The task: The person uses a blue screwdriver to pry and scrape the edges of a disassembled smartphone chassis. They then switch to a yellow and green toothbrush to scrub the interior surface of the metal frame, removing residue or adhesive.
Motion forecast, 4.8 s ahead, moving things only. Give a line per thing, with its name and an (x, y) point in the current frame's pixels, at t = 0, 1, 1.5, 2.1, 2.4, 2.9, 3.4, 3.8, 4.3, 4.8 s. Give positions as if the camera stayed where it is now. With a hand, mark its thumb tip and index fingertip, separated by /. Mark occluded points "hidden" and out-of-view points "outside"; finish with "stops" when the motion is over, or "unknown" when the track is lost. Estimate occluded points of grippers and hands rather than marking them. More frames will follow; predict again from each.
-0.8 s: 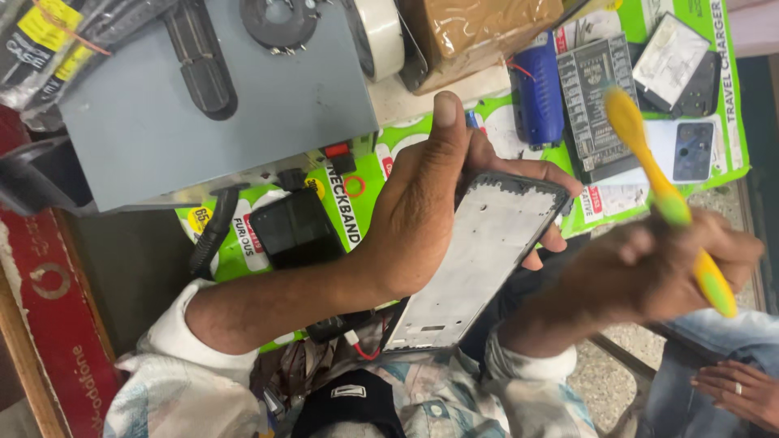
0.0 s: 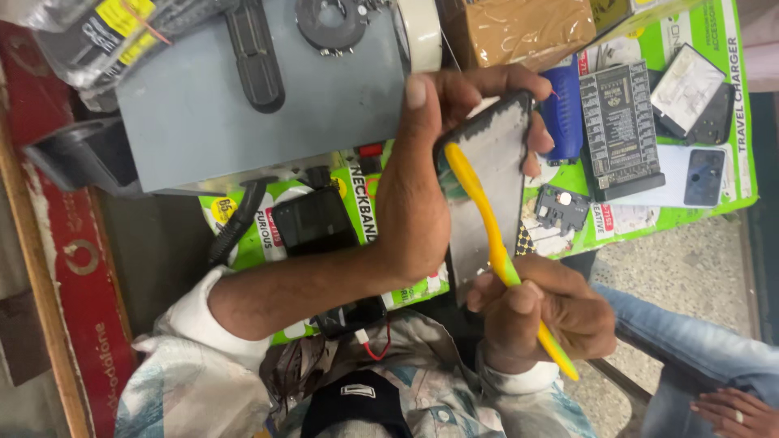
silver and black smartphone chassis: (489, 195) (442, 147) (437, 143) (395, 140) (397, 151) (390, 144) (421, 155) (493, 208) (509, 254) (501, 260)
yellow and green toothbrush: (503, 262) (587, 327) (516, 301) (646, 237) (667, 232) (732, 255) (662, 285) (609, 241) (688, 257) (640, 247)
left hand: (403, 77)/(469, 130) (305, 72)/(362, 78) (319, 71)/(365, 79) (268, 44)/(319, 53) (261, 47)/(311, 52) (246, 49)/(291, 49) (279, 66)/(316, 69) (410, 83)/(434, 83) (519, 118)/(515, 101) (475, 104)/(516, 127)
right hand: (526, 280)/(514, 286) (622, 338)/(653, 333) (594, 380)/(610, 363) (698, 301)/(691, 298) (706, 294)/(693, 292) (758, 294)/(729, 291) (705, 289)/(711, 281) (636, 263)/(657, 264) (712, 291)/(711, 284) (651, 289)/(656, 288)

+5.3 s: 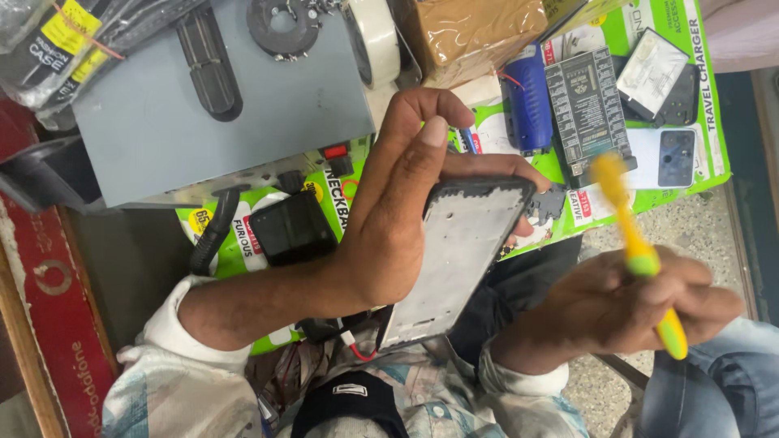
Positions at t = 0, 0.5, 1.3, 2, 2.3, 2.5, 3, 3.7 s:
silver and black smartphone chassis: (453, 262) (448, 265) (438, 261) (427, 233) (445, 252) (454, 263) (457, 247) (466, 245)
yellow and green toothbrush: (639, 253) (617, 245) (671, 226) (466, 349) (494, 302) (526, 303) (550, 292) (689, 247)
left hand: (432, 118)/(471, 129) (408, 109)/(475, 124) (378, 51)/(476, 129) (356, 43)/(460, 106) (387, 83)/(489, 146) (419, 102)/(509, 158) (366, 115)/(454, 124) (363, 126)/(457, 161)
right hand: (678, 270)/(675, 283) (613, 247)/(642, 269) (689, 257)/(692, 270) (497, 352)/(519, 332) (507, 321)/(538, 308) (553, 312)/(580, 298) (605, 282)/(644, 304) (708, 285)/(707, 292)

